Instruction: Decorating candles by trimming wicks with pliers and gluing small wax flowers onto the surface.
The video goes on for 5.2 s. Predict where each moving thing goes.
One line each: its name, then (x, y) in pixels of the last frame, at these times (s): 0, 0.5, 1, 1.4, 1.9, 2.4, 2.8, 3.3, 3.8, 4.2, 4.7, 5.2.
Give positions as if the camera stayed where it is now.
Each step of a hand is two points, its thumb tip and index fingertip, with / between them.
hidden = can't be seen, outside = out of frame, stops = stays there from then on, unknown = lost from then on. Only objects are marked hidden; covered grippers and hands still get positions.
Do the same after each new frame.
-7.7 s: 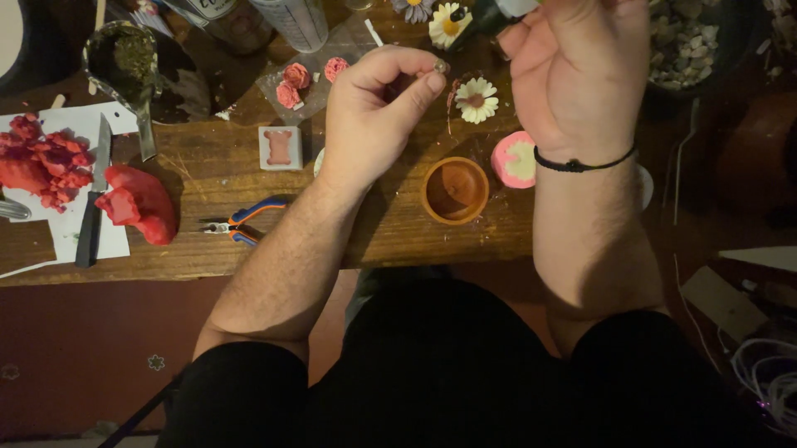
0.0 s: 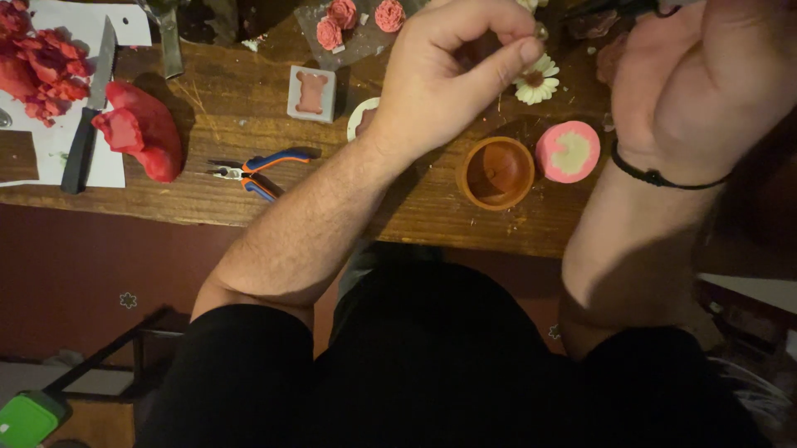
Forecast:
tiny wax decoration piece: (540, 32) (534, 15) (530, 0) outside (521, 3) (537, 5) (543, 6) (534, 13) (538, 27) stops
left hand: (539, 42)/(531, 50) (541, 71)/(545, 59) (523, 16)/(522, 10) (514, 2)/outside (517, 12)/(515, 15) (522, 12)/(524, 3) (532, 19)/(533, 13) (525, 22)/(528, 26) (528, 33)/(531, 31) stops

